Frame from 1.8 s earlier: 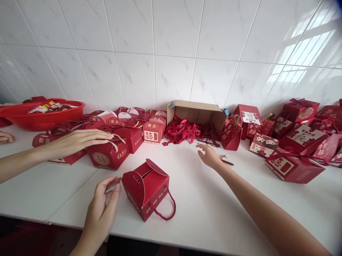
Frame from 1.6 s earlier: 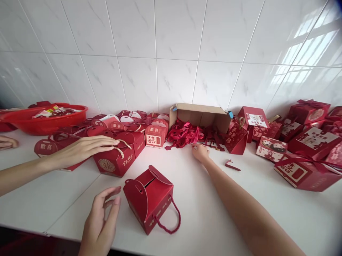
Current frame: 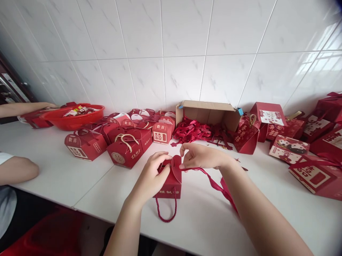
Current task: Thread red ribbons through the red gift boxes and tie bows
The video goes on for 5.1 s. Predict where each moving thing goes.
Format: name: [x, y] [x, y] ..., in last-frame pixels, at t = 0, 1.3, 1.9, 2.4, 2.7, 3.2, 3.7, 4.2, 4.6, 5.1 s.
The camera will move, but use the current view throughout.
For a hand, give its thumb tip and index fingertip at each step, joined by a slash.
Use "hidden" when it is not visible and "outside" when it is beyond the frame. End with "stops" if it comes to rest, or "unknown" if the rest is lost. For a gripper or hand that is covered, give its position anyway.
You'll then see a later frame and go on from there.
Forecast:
red gift box with red cord handles: [168, 181] [173, 183] [174, 181] [179, 182] [181, 183] [183, 183] [184, 179] stops
red satin ribbon: [215, 183] [202, 182] [215, 152] [189, 174] [190, 174] [191, 176] [167, 164] [185, 166] [187, 162] [181, 161]
left hand: [167, 164]/[173, 160] [166, 157]/[167, 152] [162, 164]/[161, 161] [162, 159]/[164, 157] [163, 161]/[164, 157] [166, 162]/[167, 162] [129, 158]/[126, 154] [165, 162]/[164, 169] [155, 167]/[150, 168] [162, 178]/[163, 168]
right hand: [179, 170]/[182, 160] [174, 156]/[174, 158] [298, 99]/[273, 109] [174, 163]/[183, 166] [173, 164]/[184, 167] [171, 164]/[176, 169] [200, 154]/[200, 154] [202, 167]/[201, 167] [212, 166]/[207, 163] [205, 193]/[194, 172]

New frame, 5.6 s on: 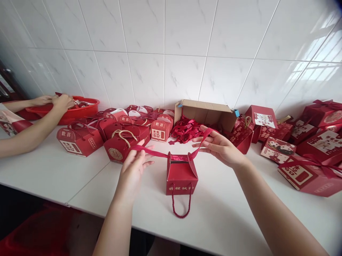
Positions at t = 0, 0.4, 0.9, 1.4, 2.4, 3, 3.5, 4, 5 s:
red satin ribbon: [180, 158] [180, 158] [186, 159] [206, 160] [226, 169] [227, 175] [224, 173] [227, 144] [202, 149]
left hand: [145, 150]/[145, 141] [131, 142]/[140, 140] [162, 120]/[165, 118] [193, 114]/[193, 108] [204, 115]/[200, 113] [188, 110]/[189, 114] [188, 115]/[187, 115] [217, 147]/[214, 148] [193, 134]/[196, 133]
right hand: [204, 141]/[199, 126] [214, 129]/[208, 132] [231, 121]/[229, 121] [256, 111]/[251, 115] [270, 109]/[263, 112] [289, 106]/[283, 112] [279, 110]/[280, 115] [228, 135]/[219, 133] [216, 144]/[198, 151]

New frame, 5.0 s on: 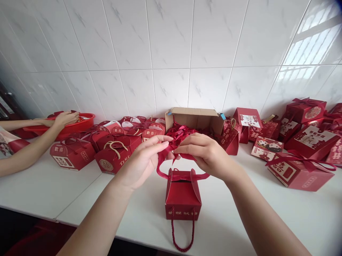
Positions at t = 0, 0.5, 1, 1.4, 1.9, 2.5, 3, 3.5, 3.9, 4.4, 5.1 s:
red gift box with red cord handles: [183, 196] [183, 196] [183, 196] [184, 198] [184, 198] [184, 205] [183, 206] [184, 212] [182, 215] stops
red satin ribbon: [176, 154] [183, 163] [185, 182] [184, 183] [184, 183] [184, 190] [187, 191] [190, 186] [184, 188] [177, 188] [178, 190]
left hand: [168, 141]/[172, 140] [149, 151]/[142, 133] [144, 183]/[146, 179] [178, 185]/[173, 176] [180, 187]/[168, 184] [175, 188]/[164, 191] [172, 189]/[167, 178] [185, 182]/[178, 181] [166, 190]/[168, 180] [165, 186]/[159, 189] [181, 166]/[174, 165]
right hand: [188, 149]/[172, 156] [230, 153]/[222, 153] [242, 181]/[240, 172] [187, 194]/[188, 180] [197, 183]/[198, 180] [204, 185]/[212, 208] [211, 184]/[213, 200] [203, 190]/[204, 191] [187, 188]/[186, 191] [183, 185]/[185, 193] [179, 184]/[183, 205]

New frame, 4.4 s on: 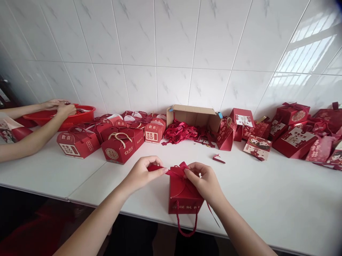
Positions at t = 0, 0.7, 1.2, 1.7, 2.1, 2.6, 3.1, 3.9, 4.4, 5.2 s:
red gift box with red cord handles: [185, 191] [185, 191] [179, 193] [178, 193] [178, 193] [174, 193] [176, 196] [174, 197] [175, 195] [173, 199]
red satin ribbon: [179, 171] [180, 172] [181, 170] [180, 175] [179, 175] [181, 172] [180, 179] [179, 184] [179, 185] [175, 190]
left hand: [168, 169]/[163, 172] [184, 152]/[177, 151] [179, 173]/[176, 177] [177, 175]/[177, 178] [178, 168]/[181, 171] [178, 172]/[178, 173] [177, 176]/[179, 178] [171, 176]/[176, 178] [170, 178]/[170, 179] [176, 172]/[168, 177]
right hand: [184, 168]/[185, 175] [181, 167]/[184, 184] [181, 169]/[184, 176] [180, 178]/[178, 176] [177, 175]/[176, 183] [181, 169]/[176, 177] [184, 171]/[184, 161] [189, 180]/[173, 182] [190, 183]/[172, 186] [188, 190]/[170, 195]

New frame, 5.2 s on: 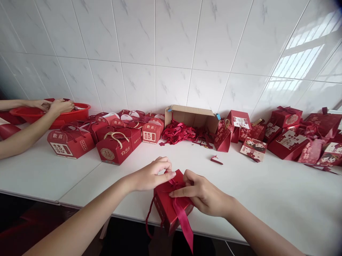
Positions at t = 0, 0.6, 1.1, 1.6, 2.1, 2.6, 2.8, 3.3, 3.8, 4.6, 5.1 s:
red gift box with red cord handles: [173, 202] [176, 202] [180, 205] [178, 201] [178, 201] [178, 201] [178, 201] [179, 200] [180, 202] stops
left hand: [176, 174]/[167, 179] [180, 179]/[168, 186] [181, 185]/[163, 186] [179, 182]/[166, 183] [180, 183]/[167, 182] [180, 184]/[164, 181] [180, 186]/[163, 180] [180, 185]/[163, 179] [180, 187]/[163, 181] [179, 187]/[162, 182] [178, 186]/[167, 186]
right hand: [188, 192]/[170, 198] [188, 180]/[192, 175] [188, 177]/[183, 180] [179, 184]/[188, 183] [180, 182]/[191, 188] [179, 193]/[189, 193] [178, 192]/[188, 194] [180, 190]/[186, 192] [179, 188]/[191, 189] [178, 184]/[192, 190] [177, 184]/[191, 190]

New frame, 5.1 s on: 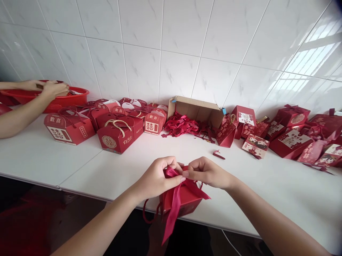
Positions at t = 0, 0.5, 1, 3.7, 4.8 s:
red gift box with red cord handles: [181, 194] [181, 195] [182, 199] [284, 165] [284, 165]
red satin ribbon: [181, 181] [180, 182] [180, 182] [290, 154] [290, 154]
red gift box with gold cord handles: [115, 137] [115, 137] [115, 137] [135, 153] [164, 151]
left hand: [184, 178]/[173, 176] [184, 181]/[172, 178] [187, 180]/[172, 177] [133, 160]/[116, 135] [169, 138]/[160, 123]
right hand: [184, 175]/[197, 182] [188, 171]/[201, 182] [184, 167]/[201, 173] [251, 188]/[249, 183] [187, 108]/[187, 107]

